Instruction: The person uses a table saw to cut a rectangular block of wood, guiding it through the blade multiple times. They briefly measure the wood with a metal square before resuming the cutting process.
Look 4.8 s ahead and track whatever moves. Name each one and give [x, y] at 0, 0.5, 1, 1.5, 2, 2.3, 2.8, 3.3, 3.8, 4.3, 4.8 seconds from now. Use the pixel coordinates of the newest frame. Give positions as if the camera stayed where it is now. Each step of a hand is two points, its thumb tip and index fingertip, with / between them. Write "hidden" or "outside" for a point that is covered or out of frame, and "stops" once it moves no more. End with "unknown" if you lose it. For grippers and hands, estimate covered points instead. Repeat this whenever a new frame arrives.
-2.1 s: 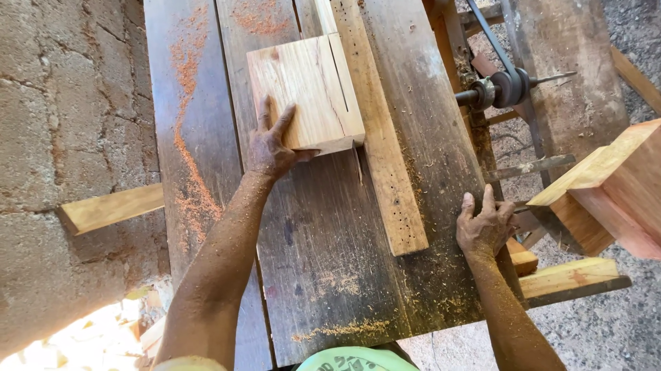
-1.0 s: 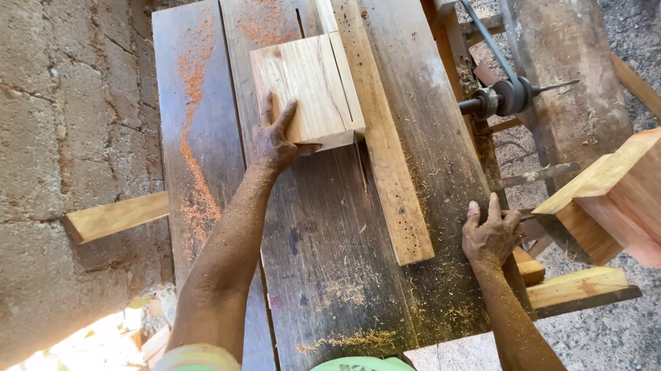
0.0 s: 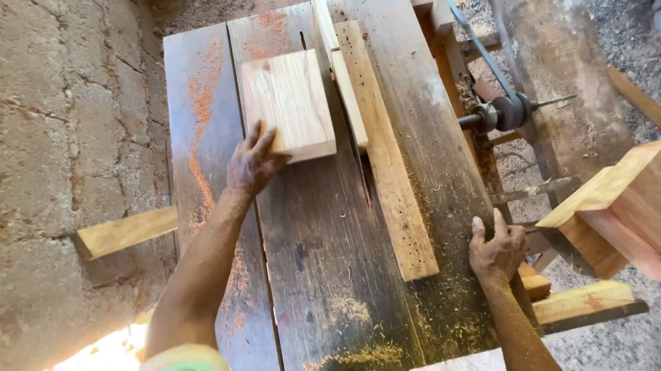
thick rectangular wood block: [287, 106] [248, 176] [281, 208] [341, 283] [338, 281] [349, 280] [335, 289] [342, 292] [344, 282] [352, 273] [355, 268]
left hand: [288, 161]/[271, 129] [216, 187]/[198, 175] [257, 181]/[238, 175] [323, 255]/[290, 220] [335, 352]/[305, 313] [343, 352]/[307, 324] [322, 356]/[304, 333] [326, 370]/[304, 347] [361, 353]/[322, 297] [367, 338]/[330, 290] [369, 333]/[334, 283]
right hand: [476, 223]/[498, 212] [471, 224]/[492, 212] [476, 223]/[496, 212] [479, 229]/[501, 215] [381, 345]/[391, 309] [406, 323]/[412, 300] [399, 329]/[403, 312] [393, 348]/[395, 325] [386, 335]/[392, 314] [395, 327]/[401, 305] [400, 320]/[408, 301]

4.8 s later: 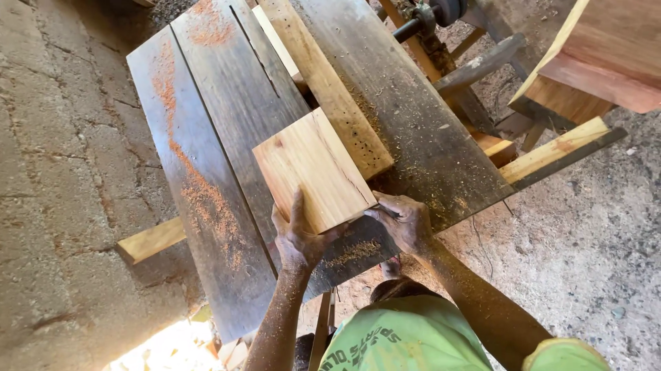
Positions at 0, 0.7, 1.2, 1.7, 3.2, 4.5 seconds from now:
thick rectangular wood block: [313, 172] [314, 174] [317, 176] [320, 181] [301, 214] [251, 259]
left hand: [346, 231]/[297, 188] [344, 232]/[302, 190] [344, 235]/[301, 194] [340, 238]/[300, 196] [284, 267]/[274, 250] [274, 282]/[211, 281]
right hand: [370, 211]/[373, 192] [416, 161]/[414, 157] [418, 118]/[434, 104] [416, 121]/[431, 108] [339, 244]/[365, 220] [315, 279]/[284, 280]

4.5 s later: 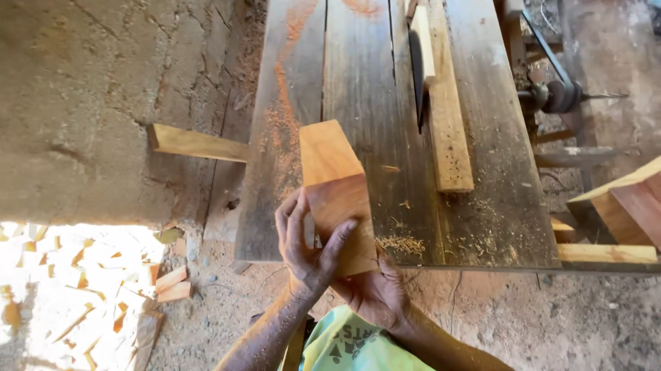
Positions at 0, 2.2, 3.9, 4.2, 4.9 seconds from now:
thick rectangular wood block: [337, 196] outside outside outside outside
wooden crutch: [294, 345] hidden hidden hidden outside
right hand: [380, 245]/[341, 234] outside outside outside outside

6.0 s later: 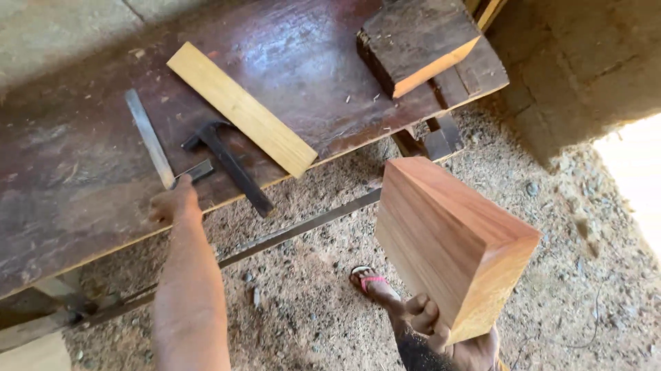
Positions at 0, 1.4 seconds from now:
thick rectangular wood block: [452, 247] [469, 314]
metal try square: [162, 160] [567, 352]
left hand: [186, 173]/[156, 198] outside/[418, 360]
right hand: [471, 278]/[415, 286] outside/[450, 370]

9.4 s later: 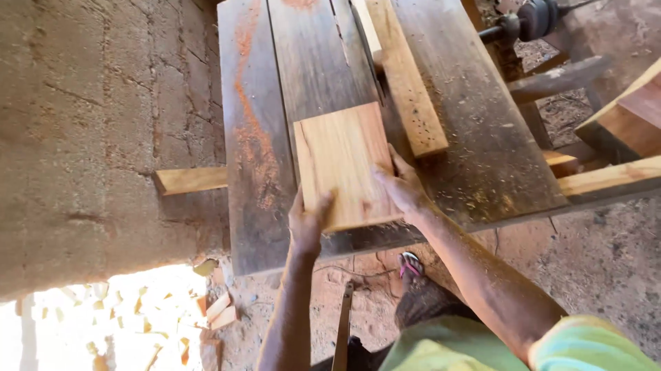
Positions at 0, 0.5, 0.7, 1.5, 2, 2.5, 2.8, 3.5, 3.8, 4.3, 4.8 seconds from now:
thick rectangular wood block: [347, 167] [357, 166] [369, 161] [371, 138] [370, 130] [368, 125] [366, 125] [364, 115] [363, 113] [363, 108] [363, 101]
left hand: [331, 192]/[313, 179] [352, 187]/[311, 177] [386, 217]/[343, 167] [391, 199]/[355, 152] [391, 189]/[357, 139] [389, 186]/[356, 138] [389, 182]/[355, 137] [381, 172]/[352, 127] [379, 167]/[351, 122] [378, 162]/[351, 118] [376, 160]/[351, 114]
right hand: [374, 168]/[382, 144] [391, 197]/[409, 160] [430, 200]/[437, 172] [500, 120]/[534, 108] [499, 114]/[526, 115] [500, 114]/[525, 118] [500, 114]/[525, 116] [501, 115]/[527, 116] [501, 114]/[528, 113] [504, 115]/[531, 112] [506, 116]/[530, 116]

